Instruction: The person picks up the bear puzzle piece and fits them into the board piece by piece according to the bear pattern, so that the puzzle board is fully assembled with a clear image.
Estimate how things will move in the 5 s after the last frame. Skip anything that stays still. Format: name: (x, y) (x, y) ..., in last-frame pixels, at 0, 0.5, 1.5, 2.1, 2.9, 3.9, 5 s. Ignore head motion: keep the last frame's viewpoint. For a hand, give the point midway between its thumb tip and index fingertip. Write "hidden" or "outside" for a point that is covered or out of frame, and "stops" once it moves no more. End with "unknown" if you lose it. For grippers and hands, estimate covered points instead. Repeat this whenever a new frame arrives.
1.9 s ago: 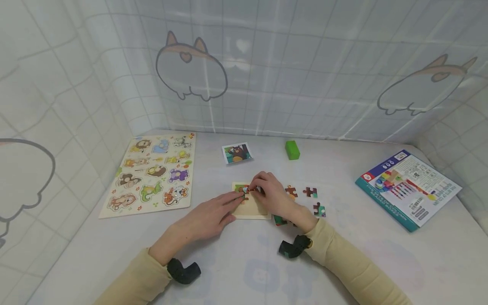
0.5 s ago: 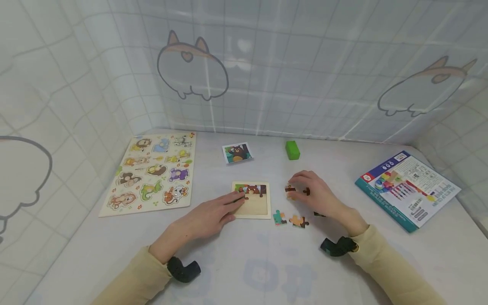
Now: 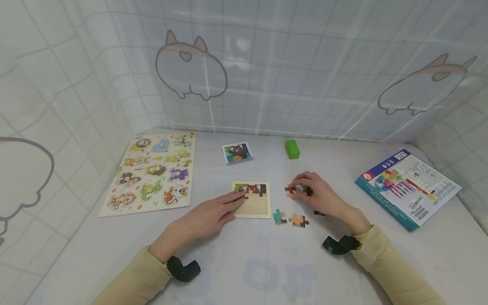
brown and orange bear chest puzzle piece: (291, 191) (292, 192) (292, 190) (283, 188) (251, 193) (251, 197) (251, 197)
right hand: (287, 194) (288, 194) (289, 190) (280, 189) (249, 191) (244, 197) (248, 200)

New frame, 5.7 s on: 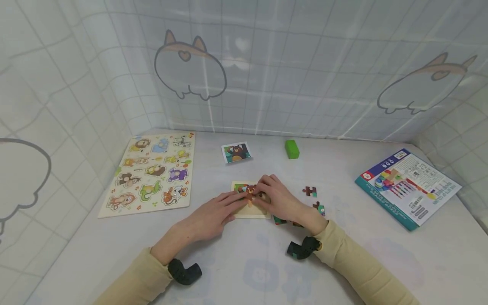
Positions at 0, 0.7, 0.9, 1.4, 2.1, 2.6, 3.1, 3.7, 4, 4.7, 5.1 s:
dark brown and teal edge puzzle piece: (310, 191) (310, 191) (310, 191) (310, 191) (310, 191) (310, 191) (310, 191) (310, 190) (310, 190) (308, 187) (297, 185)
right hand: (246, 201) (246, 202) (246, 201) (262, 193) (310, 189) (308, 193) (309, 194) (309, 193) (309, 192) (307, 189) (296, 188)

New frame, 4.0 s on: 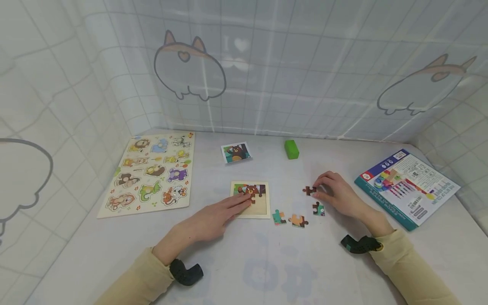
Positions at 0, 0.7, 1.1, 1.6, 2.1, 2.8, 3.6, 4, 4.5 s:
dark brown and teal edge puzzle piece: (310, 191) (307, 187) (297, 186) (269, 186) (261, 191) (259, 197) stops
right hand: (309, 193) (307, 189) (295, 189) (266, 188) (258, 195) (256, 200) stops

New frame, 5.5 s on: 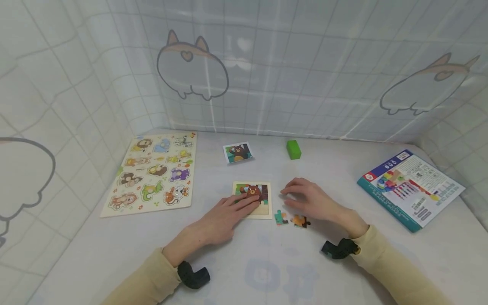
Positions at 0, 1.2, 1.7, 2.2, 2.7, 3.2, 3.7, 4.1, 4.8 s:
teal corner puzzle piece: (281, 218) (281, 218) (281, 217) (280, 217) (281, 210) (268, 203) (249, 201) (245, 202) (244, 204)
right hand: (277, 200) (279, 222) (279, 222) (279, 221) (279, 216) (266, 207) (246, 206) (243, 207) (241, 208)

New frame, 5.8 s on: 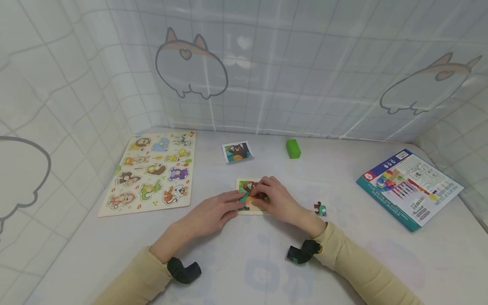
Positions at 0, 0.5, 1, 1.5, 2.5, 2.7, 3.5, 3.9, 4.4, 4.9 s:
orange bear belly puzzle piece: (299, 222) (299, 222) (299, 222) (299, 222) (299, 222) (299, 222) (298, 218) (298, 218) (291, 209) (270, 201)
right hand: (245, 202) (245, 201) (245, 201) (271, 201) (297, 212) (297, 218) (296, 223) (296, 223) (289, 214) (268, 206)

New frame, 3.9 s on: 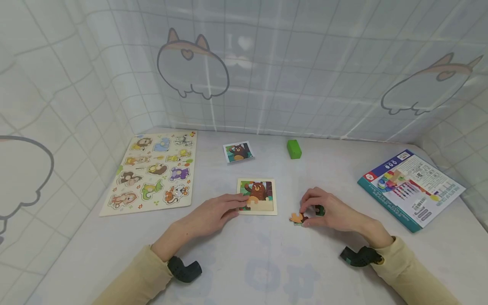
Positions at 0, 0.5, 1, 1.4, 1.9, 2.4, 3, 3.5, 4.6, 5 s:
orange bear belly puzzle piece: (298, 218) (292, 209) (270, 201) (257, 201) (256, 203) stops
right hand: (296, 223) (290, 214) (268, 206) (255, 205) (254, 209) (253, 208) (253, 207) (253, 207) (254, 205) (279, 197)

